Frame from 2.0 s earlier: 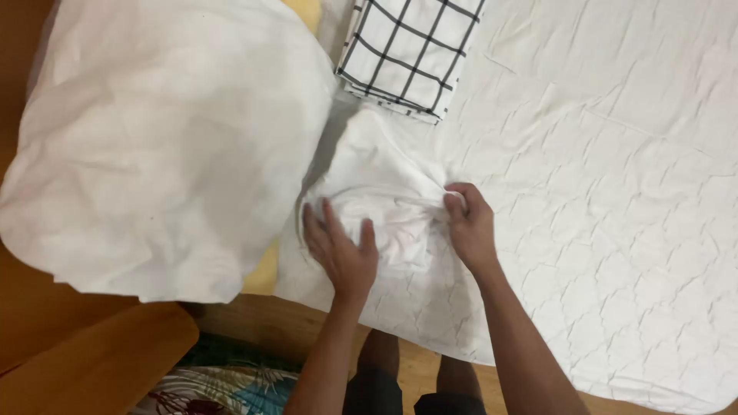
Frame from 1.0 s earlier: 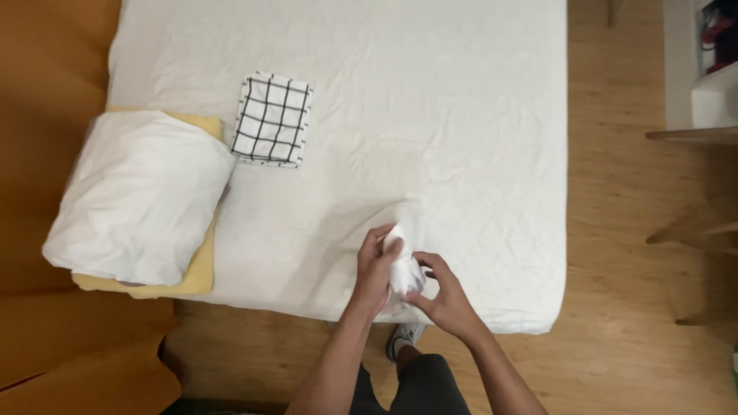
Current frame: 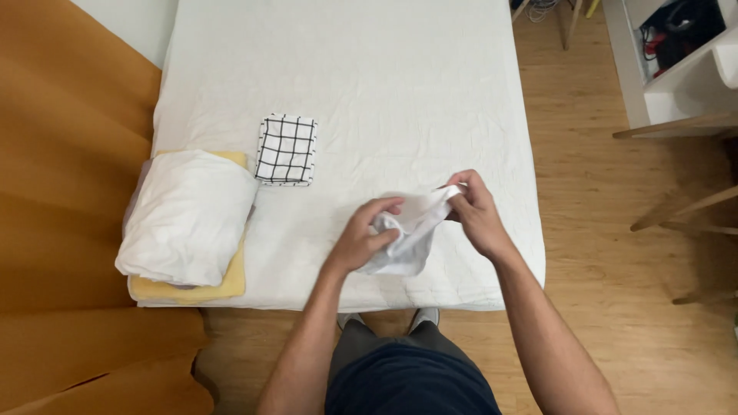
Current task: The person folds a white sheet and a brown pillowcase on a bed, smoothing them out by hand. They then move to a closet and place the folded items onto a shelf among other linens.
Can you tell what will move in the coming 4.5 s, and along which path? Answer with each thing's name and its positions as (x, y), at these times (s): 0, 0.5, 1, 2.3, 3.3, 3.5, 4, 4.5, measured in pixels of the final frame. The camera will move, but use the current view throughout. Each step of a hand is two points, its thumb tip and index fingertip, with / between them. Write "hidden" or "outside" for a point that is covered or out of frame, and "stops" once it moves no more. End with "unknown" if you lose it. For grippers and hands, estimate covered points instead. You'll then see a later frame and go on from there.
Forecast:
white pillowcase: (409, 233) (419, 236) (410, 213) (434, 213) (378, 212) (386, 202) (407, 187) (422, 129)
left hand: (399, 233)/(404, 203) (425, 209)/(424, 200) (407, 177)/(421, 161) (402, 170)/(411, 160) (275, 186)/(265, 186) (269, 189)/(261, 190) (227, 170)/(220, 146) (210, 128)/(212, 107)
right hand: (451, 189)/(446, 185) (437, 180)/(416, 173) (438, 181)/(423, 169) (461, 198)/(452, 150) (461, 191)/(462, 175) (502, 179)/(495, 150) (603, 126)/(598, 122) (687, 66)/(670, 53)

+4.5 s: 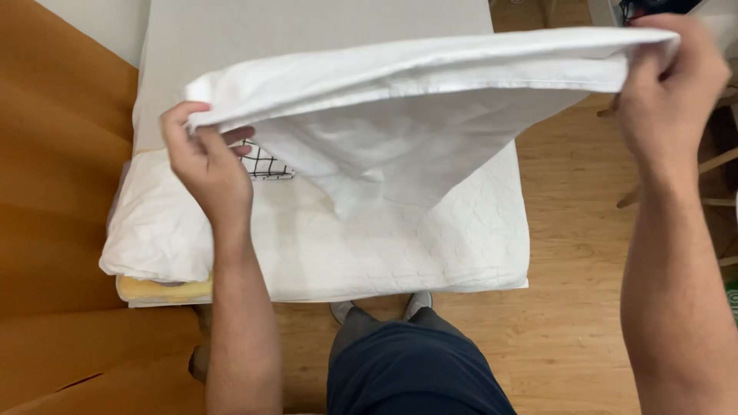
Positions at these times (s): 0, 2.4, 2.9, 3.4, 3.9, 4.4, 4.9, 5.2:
white pillowcase: (404, 121) (439, 141) (424, 164) (413, 166) (423, 203) (421, 212) (418, 223) (417, 217)
left hand: (198, 127)/(199, 107) (226, 18)/(227, 25) (300, 69)/(303, 70) (300, 98)/(316, 105) (347, 221)/(345, 216) (351, 254)/(348, 246) (352, 281)/(344, 275) (353, 267)/(343, 269)
right hand: (655, 52)/(638, 40) (717, 12)/(686, 31) (559, 37)/(550, 43) (546, 83)/(532, 84) (514, 202)/(511, 199) (508, 238)/(502, 233) (499, 260)/(500, 253) (491, 247)/(499, 248)

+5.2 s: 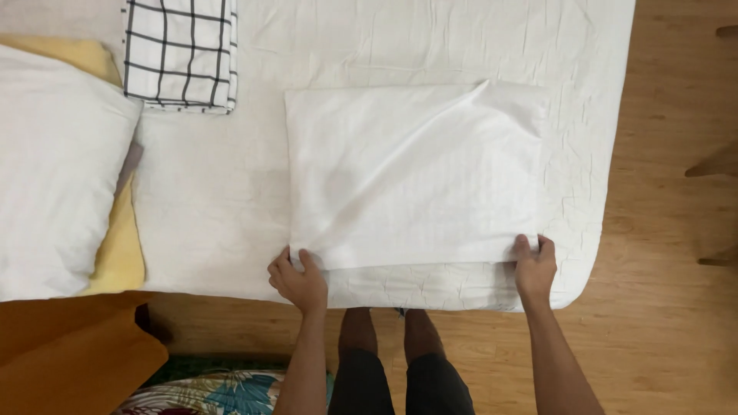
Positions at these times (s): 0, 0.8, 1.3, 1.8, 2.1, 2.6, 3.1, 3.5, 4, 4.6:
white pillowcase: (415, 176) (427, 188) (412, 197) (405, 191) (395, 187) (386, 187) (436, 170) (447, 171) (461, 167) (467, 164)
left hand: (304, 252)/(289, 249) (308, 255)/(303, 249) (314, 260)/(295, 250) (313, 263)/(302, 250) (306, 261)/(298, 253) (330, 273)/(328, 269) (459, 267)/(460, 256) (497, 273)/(498, 261) (525, 275)/(519, 252) (461, 152)/(449, 116)
right hand: (523, 241)/(532, 240) (531, 275)/(524, 260) (460, 211)/(458, 193) (323, 139)/(325, 111) (313, 119)/(298, 91) (322, 104)/(313, 100) (478, 81)/(461, 85) (497, 84)/(488, 82) (521, 92)/(520, 76) (480, 144)/(489, 114)

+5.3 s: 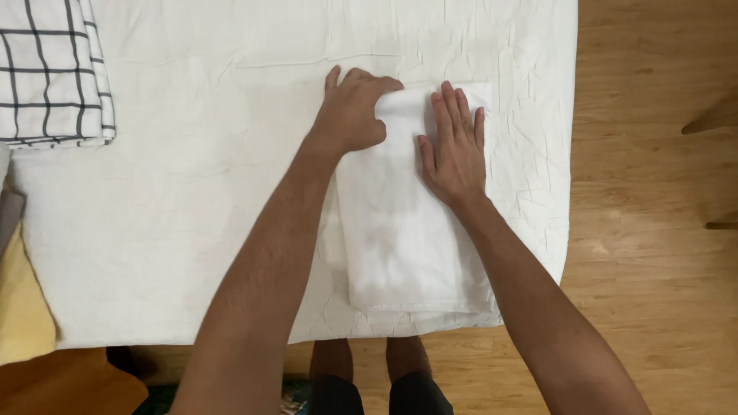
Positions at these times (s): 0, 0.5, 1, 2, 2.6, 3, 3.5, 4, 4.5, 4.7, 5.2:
white pillowcase: (413, 202) (413, 202) (413, 201) (414, 181) (412, 186) (412, 186) (412, 186) (413, 190) (415, 172) (415, 155) (411, 192)
left hand: (371, 125)/(397, 89) (365, 132)/(373, 103) (373, 141)/(389, 119) (357, 79)/(340, 62) (402, 126)/(380, 88) (413, 189)/(396, 153) (400, 239)/(375, 204) (370, 174)/(327, 140) (369, 112)/(357, 96) (364, 86)/(358, 70) (356, 177)/(358, 153)
right hand: (423, 139)/(437, 94) (418, 145)/(426, 105) (426, 134)/(443, 84) (473, 89)/(466, 53) (428, 126)/(441, 88) (421, 182)/(433, 144) (437, 224)/(453, 190) (463, 169)/(501, 137) (463, 107)/(470, 97) (474, 84)/(477, 61) (480, 151)/(484, 142)

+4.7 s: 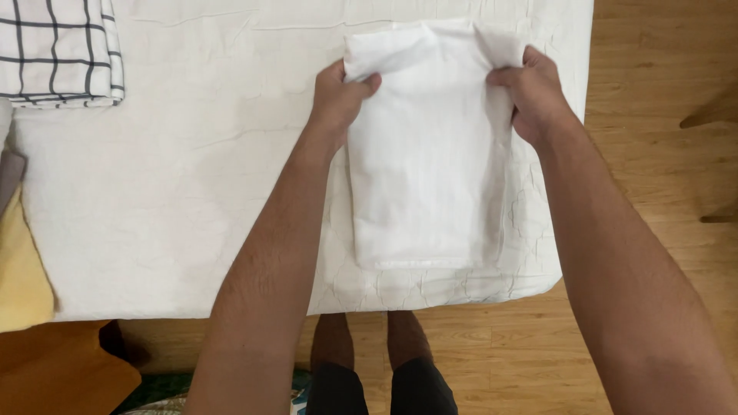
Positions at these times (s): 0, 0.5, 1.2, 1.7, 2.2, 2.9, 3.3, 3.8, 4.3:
white pillowcase: (430, 148) (429, 184) (430, 221) (428, 212) (431, 207) (430, 210) (441, 207) stops
left hand: (380, 78)/(373, 62) (372, 169)/(375, 143) (361, 278)/(374, 257) (374, 190)/(360, 159) (378, 189)/(368, 156) (391, 256)/(381, 209) (435, 202)/(430, 169) (404, 198)/(377, 161) (458, 215)/(448, 174)
right hand: (491, 76)/(494, 54) (497, 143)/(502, 134) (487, 272)/(478, 254) (507, 220)/(516, 206) (487, 181)/(492, 161) (498, 212)/(492, 174) (437, 198)/(443, 165) (470, 196)/(495, 164) (471, 197)/(495, 158)

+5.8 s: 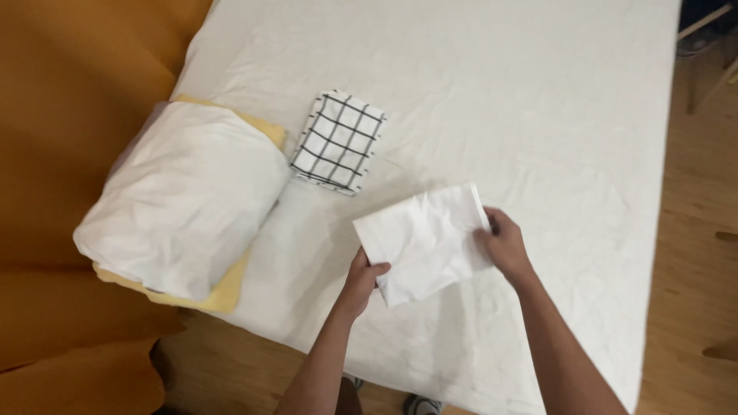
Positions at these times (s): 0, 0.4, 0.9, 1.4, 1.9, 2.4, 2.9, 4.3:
white pillowcase: (424, 243) (356, 160) (331, 132) (333, 140) (335, 149) stops
bundled white sheet: (184, 198) (184, 198) (184, 198) (184, 198) (184, 198) (184, 198) (155, 210) (341, 222)
left hand: (388, 266)/(381, 239) (342, 206)/(331, 177) (336, 178)/(328, 164) (336, 182)/(325, 167) (265, 239)/(250, 213) (214, 280)/(181, 238) (175, 230)/(154, 210) (287, 203)/(315, 215)
right hand: (478, 232)/(478, 212) (400, 130)/(390, 114) (358, 99)/(350, 82) (311, 134)/(325, 112) (287, 204)/(290, 198) (227, 236)/(233, 235) (179, 224)/(224, 213) (362, 243)/(361, 232)

